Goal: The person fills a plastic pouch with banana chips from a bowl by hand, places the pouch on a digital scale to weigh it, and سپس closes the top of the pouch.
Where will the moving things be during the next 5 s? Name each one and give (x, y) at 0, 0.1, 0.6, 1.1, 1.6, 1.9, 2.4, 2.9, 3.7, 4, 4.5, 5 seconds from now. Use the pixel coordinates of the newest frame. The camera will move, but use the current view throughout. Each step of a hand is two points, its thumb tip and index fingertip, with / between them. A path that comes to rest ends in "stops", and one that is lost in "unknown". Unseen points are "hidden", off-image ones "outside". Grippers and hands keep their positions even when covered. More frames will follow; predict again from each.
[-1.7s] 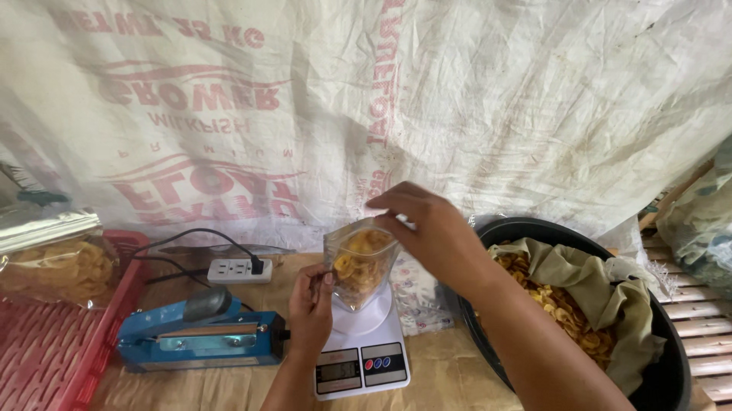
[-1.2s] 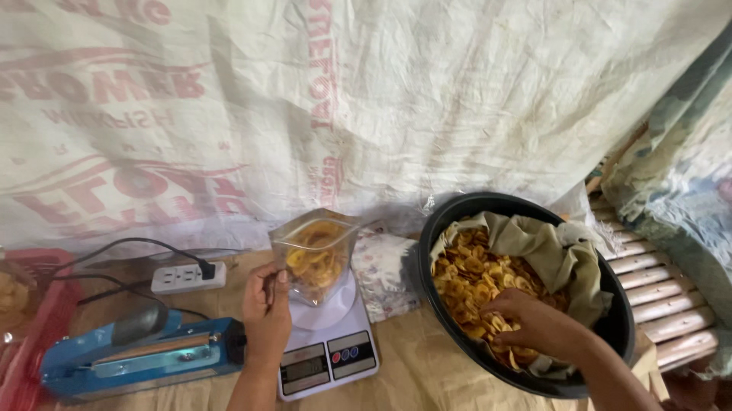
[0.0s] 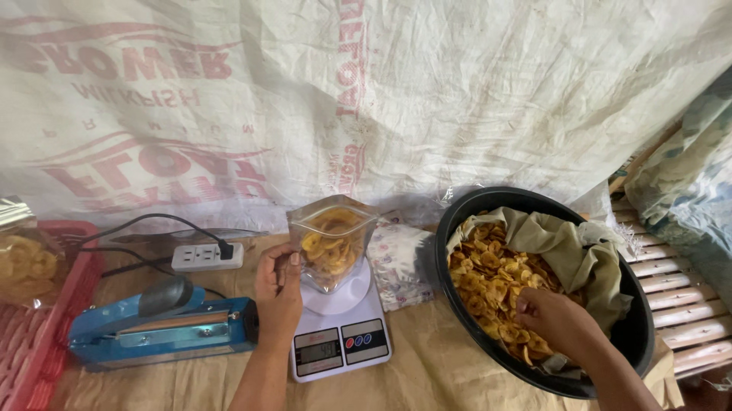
yellow banana chip: hidden (514, 282) (358, 199) hidden hidden hidden hidden hidden hidden hidden hidden hidden
yellow banana chip: hidden hidden hidden hidden hidden hidden hidden hidden hidden (535, 287) (353, 193) hidden
right hand: (514, 314)/(522, 311) (510, 299)/(511, 290) (359, 202)/(349, 190) (552, 262)/(552, 259) (547, 282)/(547, 273) (526, 275)/(530, 273) (367, 202)/(365, 193) (508, 324)/(532, 281) (523, 317)/(526, 299) (541, 289)/(537, 283) (365, 192)/(359, 174) (362, 198)/(353, 182)

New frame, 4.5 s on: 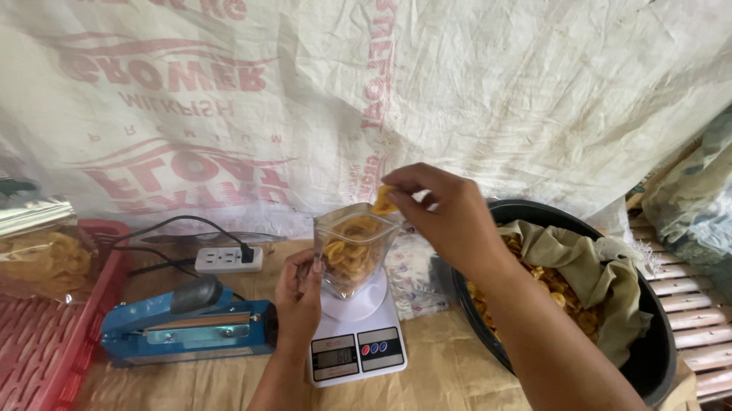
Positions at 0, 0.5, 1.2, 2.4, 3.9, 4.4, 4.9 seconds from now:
yellow banana chip: hidden hidden hidden hidden (533, 294) (505, 240) (381, 202)
right hand: (395, 199)/(389, 182) (391, 204)/(382, 190) (509, 338)/(509, 292) (538, 321)/(546, 296) (534, 301)/(536, 283) (510, 239)/(510, 228) (394, 200)/(383, 193)

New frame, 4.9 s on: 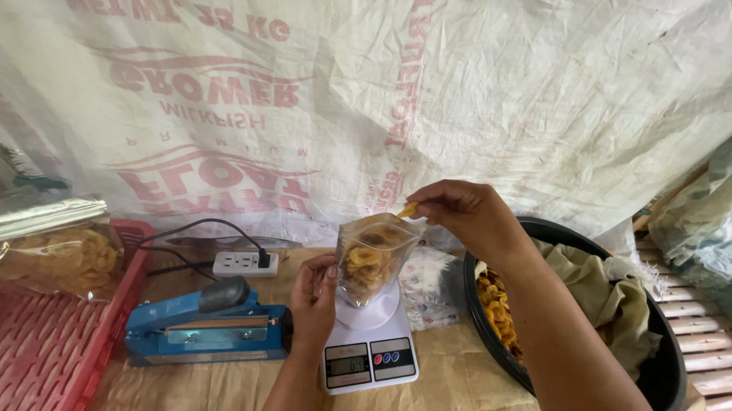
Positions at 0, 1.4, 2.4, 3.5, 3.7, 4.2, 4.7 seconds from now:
right hand: (421, 209)/(410, 201) (546, 356)/(555, 342) (566, 303)/(563, 299) (534, 363)/(516, 315) (556, 341)/(544, 310) (556, 334)/(558, 321) (579, 379)/(583, 369)

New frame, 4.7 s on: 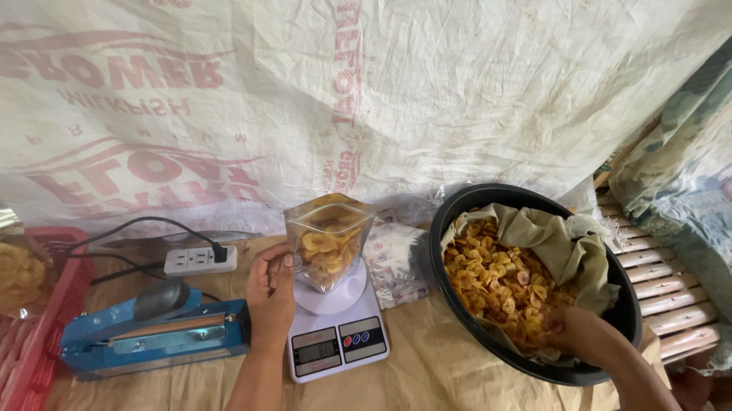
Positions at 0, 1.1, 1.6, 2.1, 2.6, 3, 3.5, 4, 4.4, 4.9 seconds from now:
yellow banana chip: hidden hidden hidden hidden hidden hidden (445, 210) (315, 233) stops
right hand: (543, 339)/(546, 328) (371, 194)/(367, 184) (507, 298)/(537, 278) (524, 288)/(529, 276) (496, 285)/(498, 273) (496, 274)/(495, 270) (460, 210)/(460, 202) (401, 203)/(395, 191) (560, 301)/(558, 294) (558, 296)/(561, 289)

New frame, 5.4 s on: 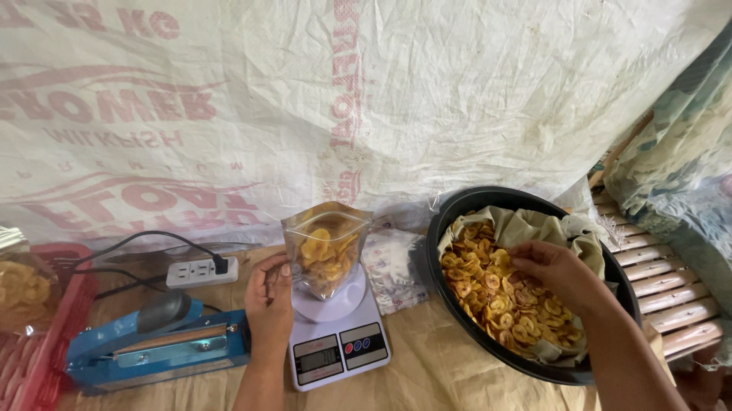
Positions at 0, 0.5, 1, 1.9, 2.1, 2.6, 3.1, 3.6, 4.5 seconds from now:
yellow banana chip: (503, 260) (484, 245) (441, 263) (472, 247) (498, 238) hidden hidden hidden hidden
left hand: (289, 269)/(286, 257) (282, 293)/(270, 285) (441, 276)/(444, 254) (455, 246)/(464, 242) (480, 247)/(478, 236) (446, 256)/(454, 239) (276, 273)/(251, 258) (277, 265)/(258, 243) (276, 268)/(266, 244)
right hand: (518, 262)/(511, 258) (495, 248)/(489, 244) (450, 265)/(448, 251) (486, 248)/(475, 232) (509, 235)/(500, 225) (507, 303)/(501, 291) (524, 280)/(516, 273) (506, 290)/(512, 284) (321, 202)/(315, 195)

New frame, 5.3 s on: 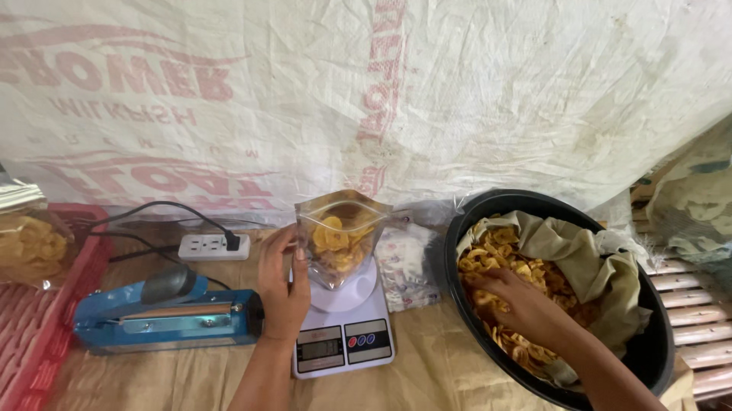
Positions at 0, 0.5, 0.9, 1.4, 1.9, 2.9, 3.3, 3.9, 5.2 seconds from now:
yellow banana chip: hidden hidden hidden hidden hidden (362, 273) (328, 256) (363, 274) (490, 233)
left hand: (301, 252)/(295, 231) (297, 249)/(291, 228) (294, 247)/(288, 226) (293, 247)/(287, 226) (292, 249)/(287, 228) (357, 283)/(360, 258) (320, 266)/(317, 244) (370, 291)/(364, 261) (466, 271)/(468, 246)
right hand: (482, 309)/(473, 285) (531, 260)/(527, 253) (501, 285)/(500, 270) (506, 276)/(505, 266) (487, 295)/(480, 283) (375, 252)/(375, 244) (360, 227)/(350, 211) (376, 295)/(373, 276) (504, 248)/(500, 237)

